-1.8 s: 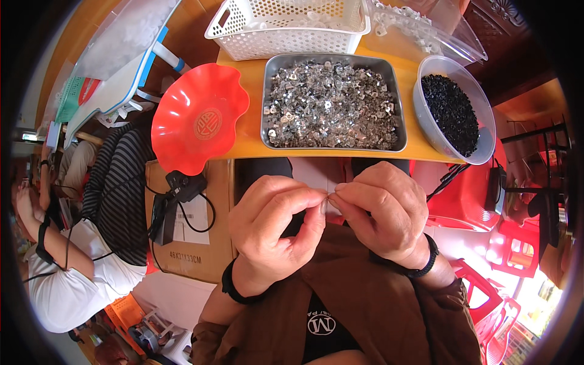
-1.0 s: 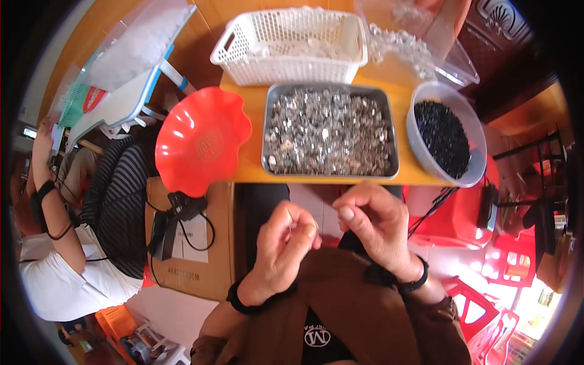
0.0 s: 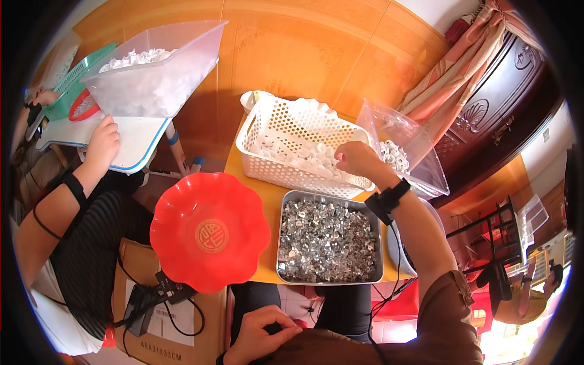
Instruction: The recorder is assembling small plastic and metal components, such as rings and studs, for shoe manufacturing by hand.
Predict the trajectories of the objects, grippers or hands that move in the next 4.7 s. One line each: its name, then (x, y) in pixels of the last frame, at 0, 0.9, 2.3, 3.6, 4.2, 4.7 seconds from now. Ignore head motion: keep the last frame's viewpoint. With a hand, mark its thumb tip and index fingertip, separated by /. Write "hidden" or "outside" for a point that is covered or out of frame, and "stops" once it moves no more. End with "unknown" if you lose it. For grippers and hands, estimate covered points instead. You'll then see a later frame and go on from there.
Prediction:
white round plastic disc: hidden hidden hidden (334, 281) (338, 339) (340, 343)
left hand: (297, 329)/(293, 326) (313, 316)/(308, 301) (326, 327)/(316, 331) (320, 320)/(312, 296) (333, 347)/(330, 326) (335, 348)/(332, 327)
right hand: (340, 166)/(340, 159) (339, 282)/(344, 276) (359, 238)/(360, 233) (345, 282)/(340, 276) (343, 351)/(346, 330) (343, 348)/(346, 337)

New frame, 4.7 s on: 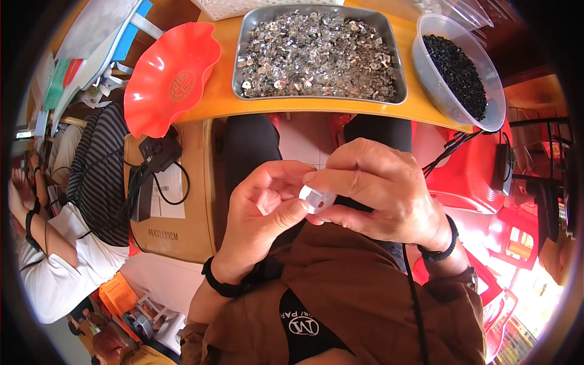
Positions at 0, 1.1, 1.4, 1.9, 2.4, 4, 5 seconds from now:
white round plastic disc: (316, 198) (304, 174) (295, 170) (298, 165) (293, 155) (311, 173) (320, 179)
small silver metal clip: hidden hidden hidden (337, 79) (320, 101) (337, 163) (321, 184)
left hand: (307, 206)/(304, 166) (296, 188)/(301, 157) (288, 184)/(291, 153) (291, 176)/(294, 150) (284, 163)/(286, 134) (308, 180)/(310, 152) (313, 194)/(318, 158)
right hand: (327, 211)/(316, 181) (338, 78)/(333, 69) (313, 82)/(313, 78) (322, 83)/(324, 78) (336, 110)/(337, 103) (348, 167)/(351, 162) (336, 195)/(336, 183)

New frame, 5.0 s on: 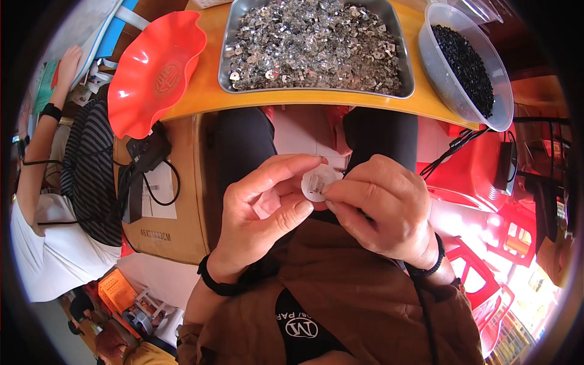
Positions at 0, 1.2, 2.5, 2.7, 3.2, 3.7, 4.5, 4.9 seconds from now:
white round plastic disc: (319, 183) (322, 194) (323, 186) (323, 186) (319, 176) (301, 177) (311, 183) (342, 179)
small silver metal clip: (320, 188) (320, 196) (321, 187) (320, 186) (309, 181) (298, 176) (309, 183) hidden
left hand: (311, 201)/(318, 159) (314, 204)/(324, 171) (317, 204)/(326, 164) (316, 204)/(325, 163) (311, 194)/(319, 158) (291, 185)/(292, 151) (303, 189)/(304, 162) (327, 184)/(342, 179)
right hand: (337, 200)/(337, 188) (338, 203)/(334, 185) (335, 197)/(329, 187) (334, 198)/(327, 187) (336, 198)/(332, 174) (480, 96)/(477, 86) (477, 91)/(473, 82) (453, 148)/(461, 105)

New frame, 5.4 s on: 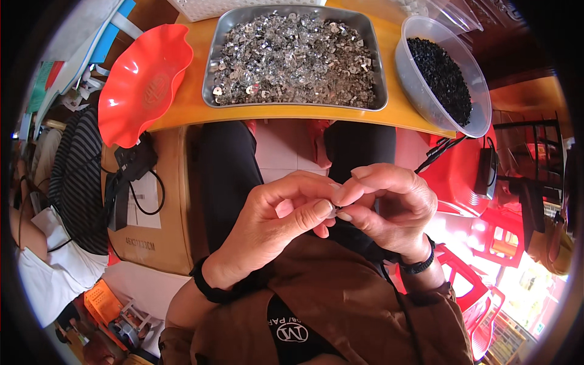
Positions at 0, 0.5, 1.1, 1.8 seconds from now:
white round plastic disc: (330, 209) (319, 193) (316, 195) (314, 198)
small black plastic stud: (337, 210) (328, 199) (321, 198) (319, 203)
left hand: (327, 206)/(338, 195) (318, 208)/(320, 200) (309, 202)/(310, 196) (314, 207)/(310, 199)
right hand: (340, 210)/(352, 176) (333, 201)/(330, 187) (328, 205)/(331, 196) (328, 204)/(331, 196)

